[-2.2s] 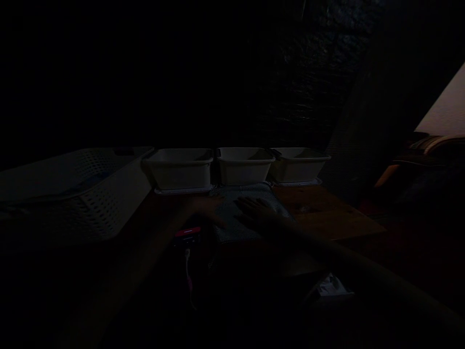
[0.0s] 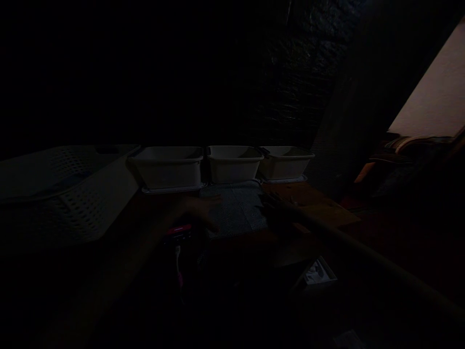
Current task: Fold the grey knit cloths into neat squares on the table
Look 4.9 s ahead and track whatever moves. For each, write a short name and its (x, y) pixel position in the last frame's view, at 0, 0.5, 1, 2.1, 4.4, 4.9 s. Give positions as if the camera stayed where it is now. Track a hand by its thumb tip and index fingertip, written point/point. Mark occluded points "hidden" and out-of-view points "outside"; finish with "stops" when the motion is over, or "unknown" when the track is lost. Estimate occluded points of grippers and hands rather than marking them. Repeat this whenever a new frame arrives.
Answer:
left hand: (215, 227)/(223, 197) (207, 194)/(212, 192) (206, 194)/(208, 193) (207, 208)/(210, 194) (215, 213)/(224, 197) (205, 208)/(209, 197)
right hand: (265, 215)/(257, 203) (241, 193)/(235, 191) (238, 192)/(235, 192) (226, 204)/(219, 197) unknown

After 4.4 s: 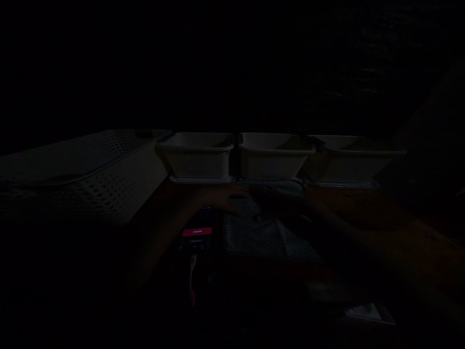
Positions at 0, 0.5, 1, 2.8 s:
left hand: (241, 216)/(254, 197) (231, 207)/(237, 194) (230, 186)/(238, 186) (230, 185)/(238, 182)

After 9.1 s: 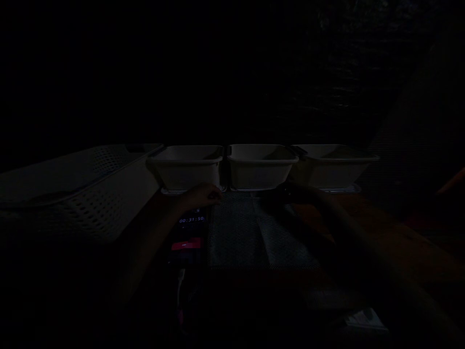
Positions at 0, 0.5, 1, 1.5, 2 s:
left hand: (220, 203)/(222, 200) (222, 200)/(222, 199) (225, 199)/(229, 196) (225, 204)/(231, 203) (231, 205)/(238, 202)

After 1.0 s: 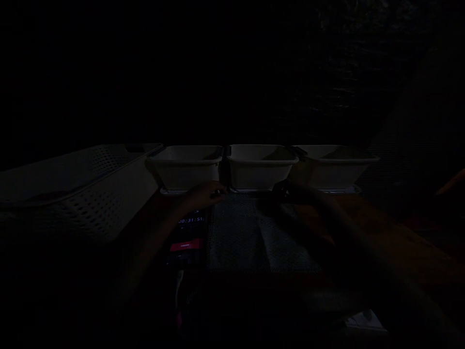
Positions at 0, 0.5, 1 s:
left hand: (224, 199)/(228, 196) (225, 204)/(230, 204) (231, 205)/(238, 202)
right hand: (277, 198)/(272, 197) (266, 203)/(262, 202) (263, 205)/(257, 200)

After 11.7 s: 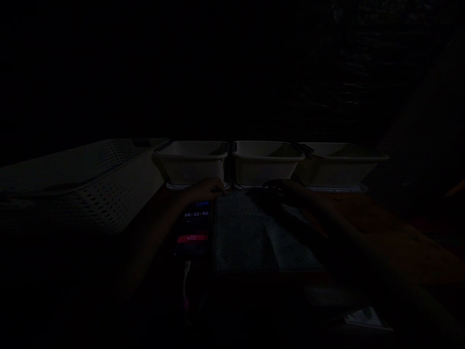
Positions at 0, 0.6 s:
left hand: (222, 195)/(226, 195) (226, 193)/(233, 188)

